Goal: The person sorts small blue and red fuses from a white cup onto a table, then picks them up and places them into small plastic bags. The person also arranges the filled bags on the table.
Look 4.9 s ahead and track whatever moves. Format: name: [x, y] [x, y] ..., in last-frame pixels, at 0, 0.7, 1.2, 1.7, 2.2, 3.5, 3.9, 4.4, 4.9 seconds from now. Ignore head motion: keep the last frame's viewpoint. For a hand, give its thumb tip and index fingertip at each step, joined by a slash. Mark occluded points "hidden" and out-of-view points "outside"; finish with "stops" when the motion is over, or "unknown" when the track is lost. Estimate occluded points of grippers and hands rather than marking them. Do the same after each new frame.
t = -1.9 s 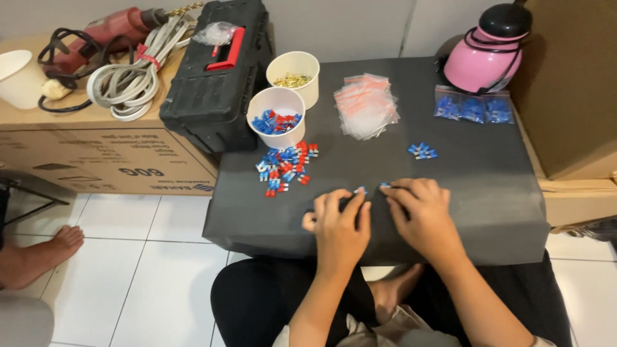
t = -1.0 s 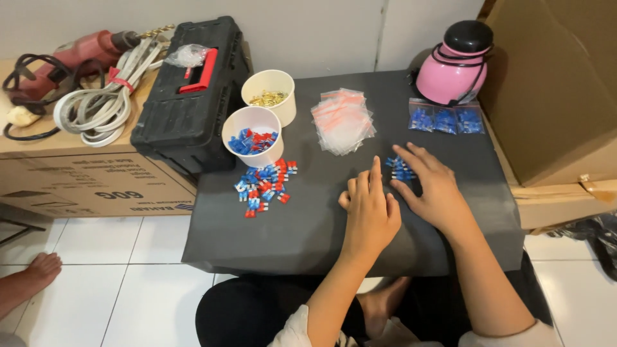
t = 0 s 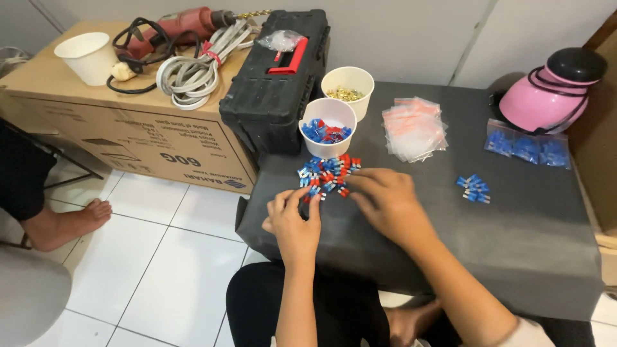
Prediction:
blue blade fuse: hidden [343, 191] [442, 219] [472, 208] hidden hidden hidden hidden hidden
blue blade fuse: hidden [363, 183] [459, 224] [482, 209] hidden hidden hidden hidden hidden
blue blade fuse: hidden hidden hidden hidden hidden [306, 173] [306, 173] [373, 197] [392, 198]
blue blade fuse: hidden hidden hidden hidden hidden hidden hidden [399, 193] [405, 209]
left hand: [319, 197]/[309, 193] [344, 200]/[336, 191] [439, 220]/[439, 231] [466, 213]/[468, 209] [361, 199]/[359, 189] [309, 183]/[302, 182] [305, 180]/[301, 181] [370, 198]/[366, 196] [392, 202]/[393, 194]
right hand: [355, 195]/[347, 182] [358, 189]/[360, 175] [464, 231]/[461, 220] [483, 216]/[486, 213] [456, 218]/[448, 207] [310, 172]/[312, 170] [337, 154]/[334, 151] [404, 189]/[399, 186] [403, 213]/[401, 207]

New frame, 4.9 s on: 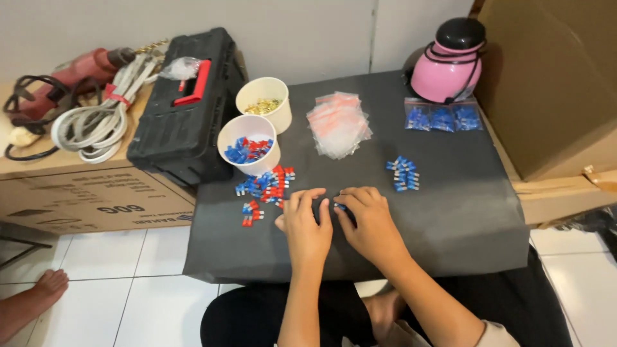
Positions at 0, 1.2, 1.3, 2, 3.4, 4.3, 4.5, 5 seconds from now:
small clear zip bag: hidden hidden hidden [337, 125] [350, 121] [366, 111] [366, 108] [352, 124]
left hand: [326, 202]/[325, 194] [325, 203]/[327, 195] [324, 204]/[327, 194] [320, 160]/[327, 153] [351, 128]/[347, 122] [349, 118]/[338, 101] [355, 114]/[330, 87] [362, 129]/[360, 104]
right hand: [338, 210]/[336, 204] [382, 182]/[375, 161] [382, 175]/[375, 150] [349, 115]/[343, 113] [355, 128]/[352, 124] [379, 120]/[374, 105] [379, 119]/[375, 104] [362, 120]/[359, 117]

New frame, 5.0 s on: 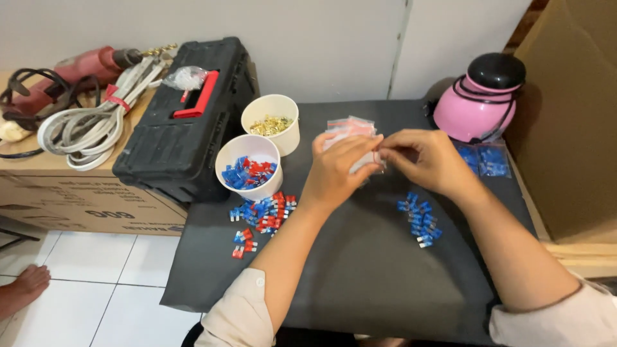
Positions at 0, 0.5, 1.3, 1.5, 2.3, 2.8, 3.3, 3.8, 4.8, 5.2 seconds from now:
small clear zip bag: [370, 159] [353, 151] [368, 154] [369, 154] [371, 156] [375, 166] [374, 160] [367, 157] [374, 162] [372, 164]
blue blade fuse: hidden [412, 199] [412, 199] [413, 200] [395, 137] [388, 147] [389, 141] [368, 165] hidden hidden
blue blade fuse: hidden hidden hidden [405, 205] [405, 205] [405, 205] [405, 205] [406, 209] [387, 142] hidden
left hand: [381, 165]/[382, 138] [357, 138]/[353, 113] [366, 146]/[358, 119] [376, 150]/[367, 125] [383, 158]/[378, 134] [389, 167]/[386, 143] [385, 162]/[382, 139] [373, 146]/[374, 131] [375, 152]/[385, 139] [372, 149]/[385, 137]
right hand: [382, 155]/[379, 152] [404, 125]/[400, 102] [389, 174]/[386, 162] [405, 197]/[404, 187] [405, 133]/[399, 135] [396, 140]/[386, 143] [395, 142]/[391, 136] [393, 214]/[398, 203] [389, 138]/[383, 140] [413, 212]/[408, 201]

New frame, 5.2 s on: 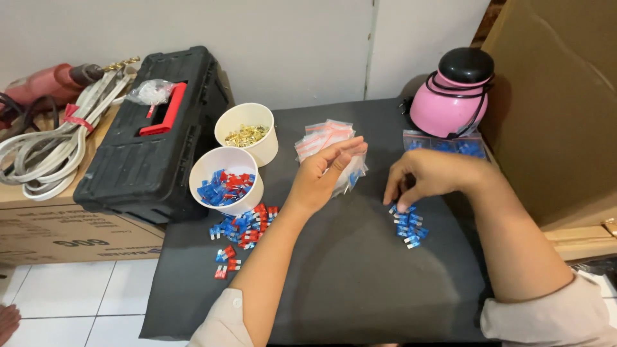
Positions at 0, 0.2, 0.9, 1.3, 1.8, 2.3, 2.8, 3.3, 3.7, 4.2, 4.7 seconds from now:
blue blade fuse: [394, 208] [394, 209] [357, 152] [374, 129] [362, 140] hidden hidden hidden hidden hidden hidden
blue blade fuse: hidden hidden [409, 207] [409, 207] [409, 207] [409, 207] [408, 205] [397, 196] [390, 201] [373, 138] [358, 155]
left hand: [349, 153]/[362, 140] [345, 150]/[358, 137] [357, 162]/[361, 142] [344, 153]/[365, 141] [347, 154]/[362, 139] [348, 153]/[364, 140] [335, 146]/[357, 130] [329, 144]/[352, 127] [325, 143]/[344, 124] [343, 151]/[354, 130] [352, 159]/[363, 142]
right hand: [397, 213]/[391, 202] [395, 218]/[391, 205] [376, 141]/[360, 152] [387, 123]/[375, 128] [368, 134]/[362, 137] [366, 139]/[357, 133] [418, 213]/[408, 200] [399, 201]/[398, 194] [394, 212]/[390, 194] [378, 140]/[375, 138] [364, 150]/[363, 152]

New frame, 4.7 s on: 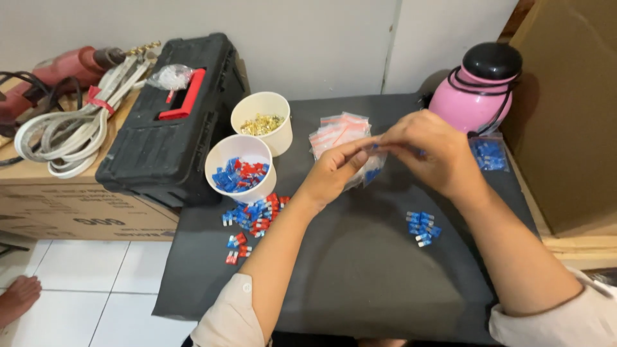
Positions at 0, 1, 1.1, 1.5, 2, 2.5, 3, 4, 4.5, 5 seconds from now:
small clear zip bag: [370, 165] [371, 160] [371, 158] [365, 153] [359, 152] [369, 162] [365, 162] [363, 156] [368, 164] [364, 157]
blue blade fuse: [412, 216] [412, 216] [412, 216] [394, 186] [388, 185] [388, 131] hidden hidden hidden hidden
blue blade fuse: hidden hidden hidden [427, 218] [427, 218] [427, 218] [427, 218] [387, 150] [369, 144] hidden
left hand: [367, 152]/[379, 135] [354, 139]/[380, 128] [353, 140]/[379, 127] [347, 137]/[368, 123] [342, 135]/[366, 123] [367, 152]/[380, 136] [364, 145]/[382, 134] [357, 141]/[372, 127] [367, 150]/[378, 137] [351, 134]/[370, 127]
right hand: [381, 143]/[380, 145] [399, 194]/[399, 186] [408, 211]/[411, 199] [396, 197]/[398, 186] [390, 191]/[393, 184] [393, 131]/[393, 131] [386, 142]/[386, 142] [394, 155]/[390, 144] [377, 144]/[377, 143] [401, 203]/[402, 195]

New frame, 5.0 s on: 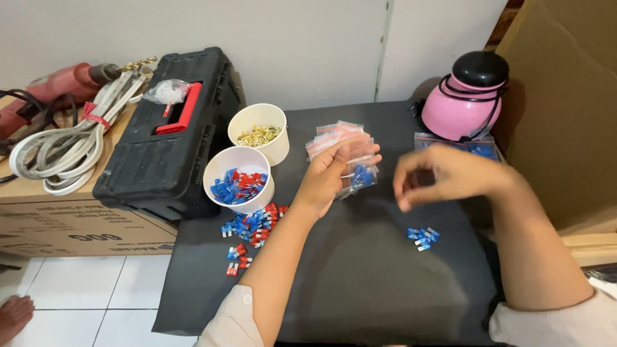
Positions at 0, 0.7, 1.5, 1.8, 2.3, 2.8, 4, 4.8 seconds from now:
small clear zip bag: [362, 166] [362, 166] [361, 164] [368, 173] [370, 168] [373, 167] [376, 186] [360, 165]
blue blade fuse: [413, 233] [398, 198] [382, 157] [373, 150] hidden hidden hidden hidden
left hand: [348, 144]/[366, 136] [349, 144]/[367, 130] [357, 154]/[369, 138] [362, 161]/[375, 149] [379, 179]/[379, 142] [380, 184]/[376, 142] [380, 178]/[390, 160] [348, 145]/[367, 141]
right hand: [400, 210]/[400, 202] [399, 235]/[400, 223] [382, 161]/[386, 150] [377, 150]/[378, 150] [378, 154]/[384, 154] [379, 148]/[391, 149] [377, 166]/[379, 163] [428, 240]/[413, 230]

